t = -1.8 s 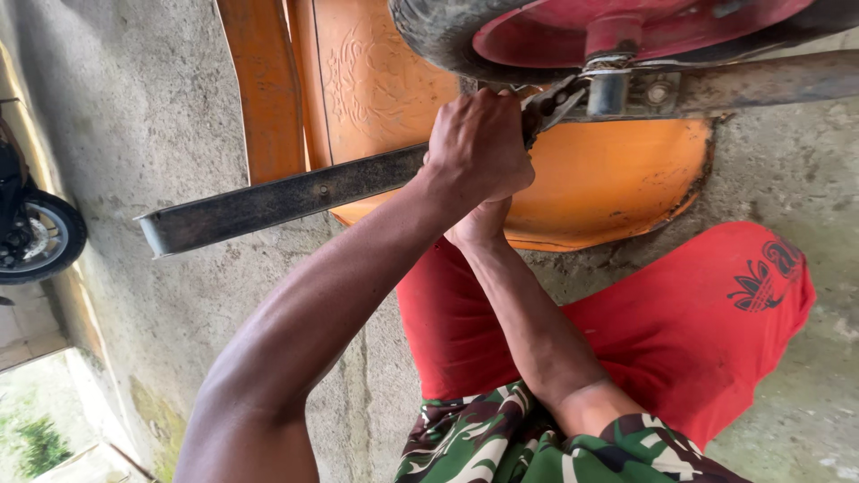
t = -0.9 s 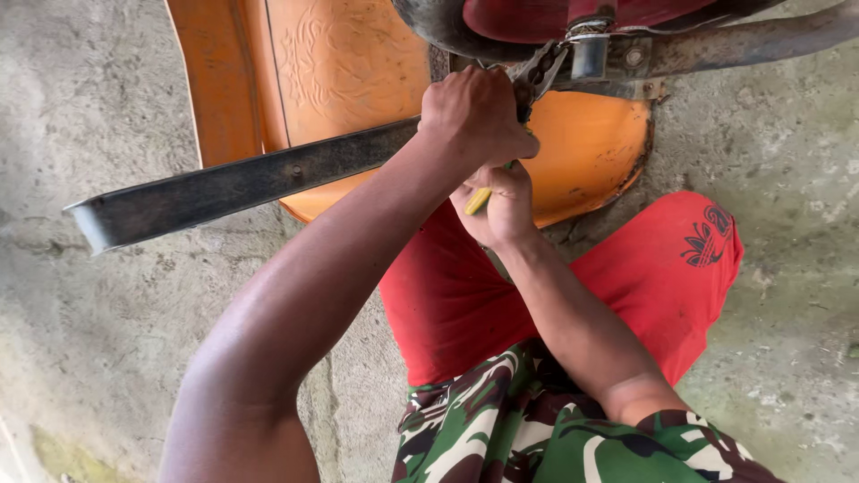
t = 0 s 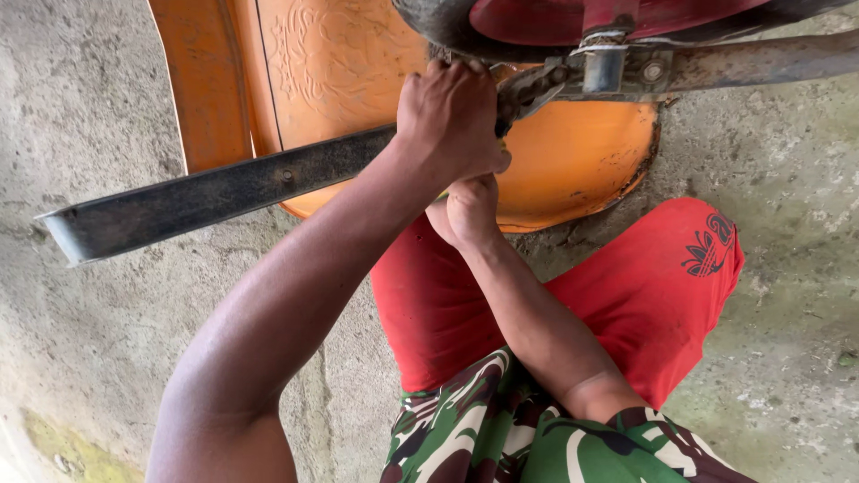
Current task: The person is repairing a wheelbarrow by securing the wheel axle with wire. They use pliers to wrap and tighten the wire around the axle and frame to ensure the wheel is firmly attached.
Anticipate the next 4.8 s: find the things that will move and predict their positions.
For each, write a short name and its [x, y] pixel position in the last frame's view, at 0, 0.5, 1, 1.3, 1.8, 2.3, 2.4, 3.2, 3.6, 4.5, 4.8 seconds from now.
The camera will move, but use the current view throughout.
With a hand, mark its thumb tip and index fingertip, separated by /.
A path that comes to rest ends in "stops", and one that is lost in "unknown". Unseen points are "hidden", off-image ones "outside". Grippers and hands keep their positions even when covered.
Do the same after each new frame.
green and yellow handled pliers: [505, 110] [518, 107] [552, 126] [524, 103] [527, 99] [545, 115] [564, 129] [539, 197] [515, 123] [524, 118] [586, 134]
left hand: [494, 154]/[471, 94] [488, 148]/[484, 125] [549, 163]/[531, 162] [499, 153]/[483, 122] [492, 139]/[490, 121] [542, 157]/[531, 152] [578, 164]/[555, 164] [567, 228]/[542, 221] [499, 156]/[493, 123] [501, 145]/[501, 133] [518, 192]/[511, 187]
right hand: [433, 175]/[436, 149] [456, 155]/[444, 131] [522, 199]/[493, 188] [465, 160]/[437, 118] [463, 149]/[429, 120] [534, 190]/[522, 194] [554, 202]/[529, 184] [546, 247]/[523, 230] [487, 196]/[466, 143] [478, 163]/[479, 147] [594, 188]/[546, 189]

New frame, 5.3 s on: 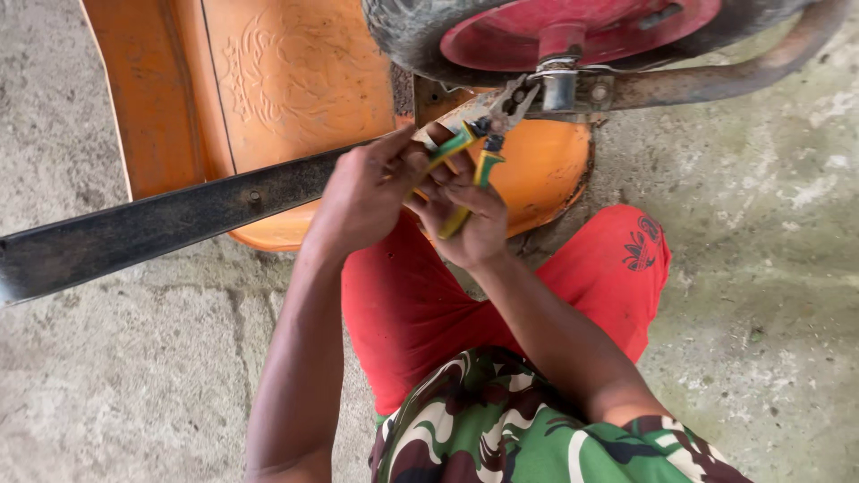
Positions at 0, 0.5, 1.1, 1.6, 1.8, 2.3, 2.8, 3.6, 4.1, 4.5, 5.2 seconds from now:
green and yellow handled pliers: [485, 141] [580, 177] [665, 247] [550, 182] [503, 142] [495, 114] [504, 136] [499, 141] [498, 144] [508, 144] [558, 145]
left hand: [422, 157]/[414, 129] [422, 152]/[423, 119] [513, 117]/[540, 58] [501, 128]/[502, 123] [494, 157]/[495, 131] [476, 111]/[486, 81] [451, 101]/[448, 101] [474, 119]/[487, 74] [483, 115]/[485, 75] [485, 115]/[484, 77] [489, 110]/[480, 76]
right hand: [458, 188]/[439, 135] [594, 231]/[560, 190] [645, 293]/[639, 288] [559, 236]/[524, 188] [494, 187]/[470, 151] [472, 151]/[461, 116] [492, 158]/[469, 141] [481, 164]/[468, 134] [499, 192]/[464, 144] [503, 184]/[479, 140] [577, 168]/[524, 167]

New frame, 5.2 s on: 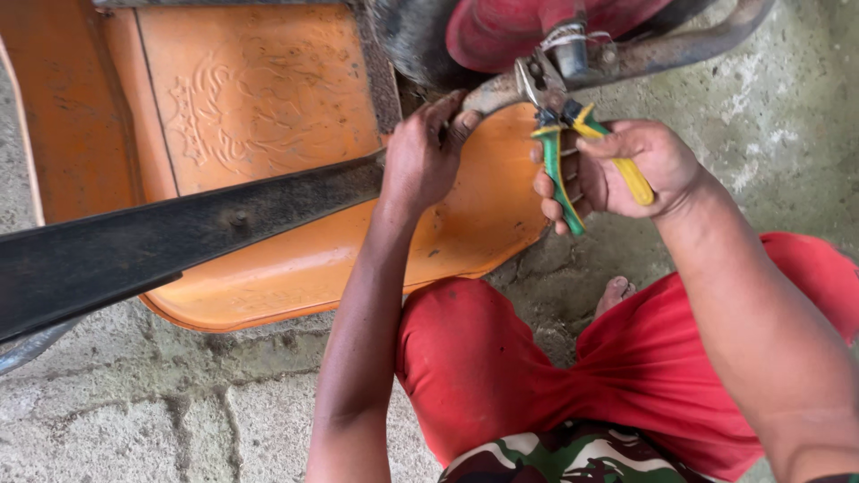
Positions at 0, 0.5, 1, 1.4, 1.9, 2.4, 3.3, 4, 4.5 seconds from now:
green and yellow handled pliers: [565, 125] [506, 117] [495, 112] [492, 111] [502, 120] [550, 131] [552, 124] [563, 123] [506, 122]
left hand: [480, 112]/[461, 87] [464, 137]/[460, 96] [407, 158]/[416, 119] [390, 180]/[394, 156] [384, 191]/[390, 169] [370, 201]/[376, 179] [369, 207]/[373, 185] [374, 207]/[381, 184] [388, 192]/[396, 171]
right hand: [592, 141]/[530, 158] [504, 135]/[465, 111] [487, 123]/[456, 97] [489, 120]/[455, 114] [520, 135]/[467, 124] [554, 114]/[491, 125] [577, 135]/[522, 144] [580, 125]/[526, 132] [509, 144]/[469, 126]

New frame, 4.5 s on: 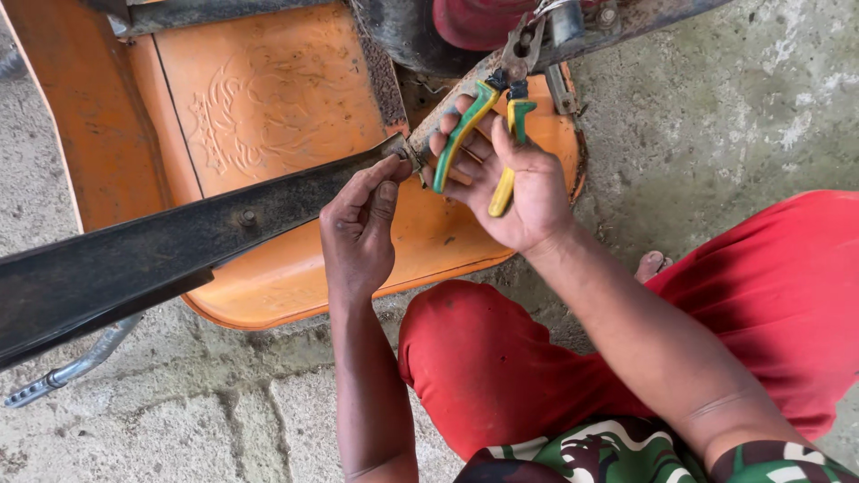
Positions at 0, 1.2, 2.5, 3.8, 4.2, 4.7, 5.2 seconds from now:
green and yellow handled pliers: [503, 97] [508, 100] [561, 89] [509, 96] [553, 70] [521, 92] [500, 88]
left hand: [392, 180]/[399, 159] [394, 177]/[399, 152] [392, 175]/[396, 149] [523, 190]/[493, 101] [498, 201]/[450, 104] [484, 246]/[430, 158] [464, 245]/[423, 175]
right hand: [508, 118]/[467, 105] [513, 132]/[467, 121] [593, 85]/[535, 109] [515, 120]/[483, 123] [573, 75]/[523, 84] [528, 96]/[482, 120] [500, 93]/[448, 107]

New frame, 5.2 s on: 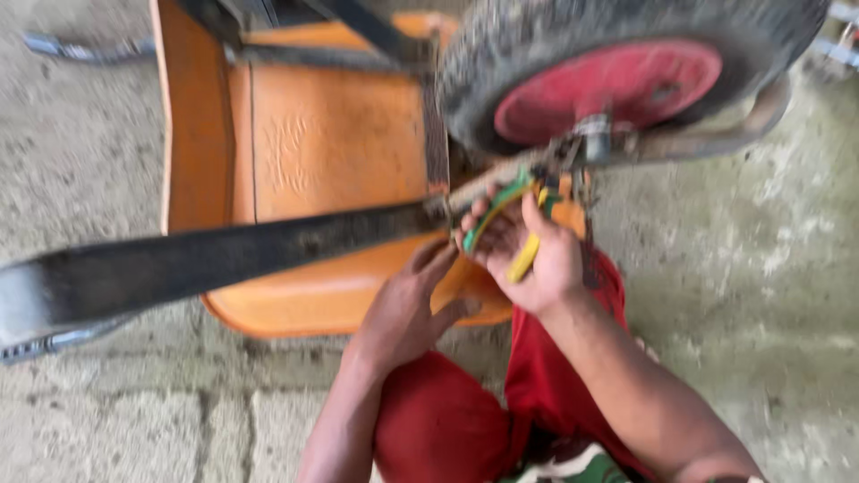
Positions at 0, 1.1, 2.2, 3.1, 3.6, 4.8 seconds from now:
green and yellow handled pliers: [536, 188] [569, 201] [538, 196] [542, 197] [539, 197] [522, 200]
left hand: [480, 309]/[456, 241] [457, 312]/[432, 259] [468, 315]/[444, 260] [464, 320]/[438, 265] [475, 295]/[443, 236] [542, 218]/[516, 172]
right hand: [536, 192]/[490, 192] [575, 201]/[523, 210] [549, 223]/[504, 211] [553, 213]/[503, 210] [542, 236]/[498, 213] [511, 250]/[489, 224]

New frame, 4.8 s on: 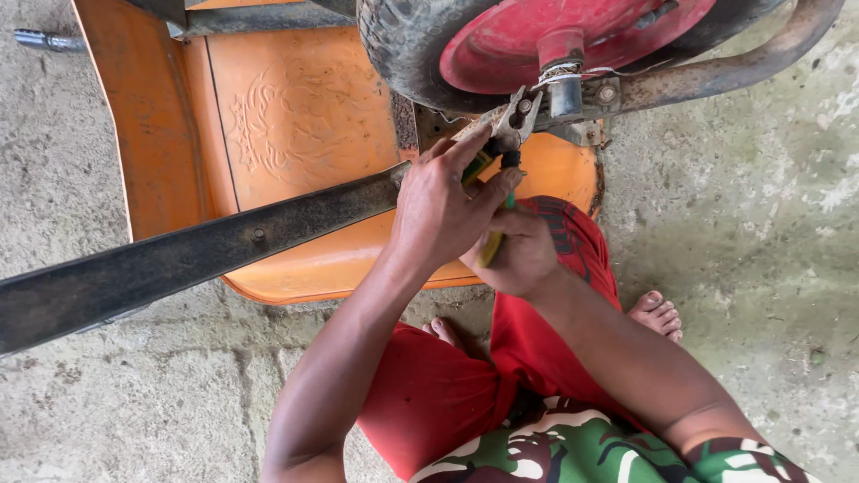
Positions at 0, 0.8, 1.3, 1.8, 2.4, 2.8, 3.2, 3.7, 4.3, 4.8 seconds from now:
green and yellow handled pliers: [501, 154] [558, 149] [498, 128] [561, 153] [515, 150] [492, 138] [474, 121] [558, 157] [509, 150] [506, 152]
left hand: [514, 179]/[485, 125] [518, 171]/[482, 125] [511, 146]/[483, 104] [488, 148]/[461, 109] [500, 153]/[470, 113] [502, 155]/[471, 118] [475, 138]/[440, 102] [465, 138]/[433, 100] [479, 142]/[454, 106] [475, 145]/[448, 108]
right hand: [491, 213]/[466, 185] [593, 192]/[538, 199] [476, 176]/[432, 149] [595, 179]/[537, 197] [504, 209]/[481, 164] [472, 191]/[451, 159] [433, 157]/[414, 123] [566, 194]/[523, 208] [500, 211]/[466, 172] [498, 208]/[468, 160]

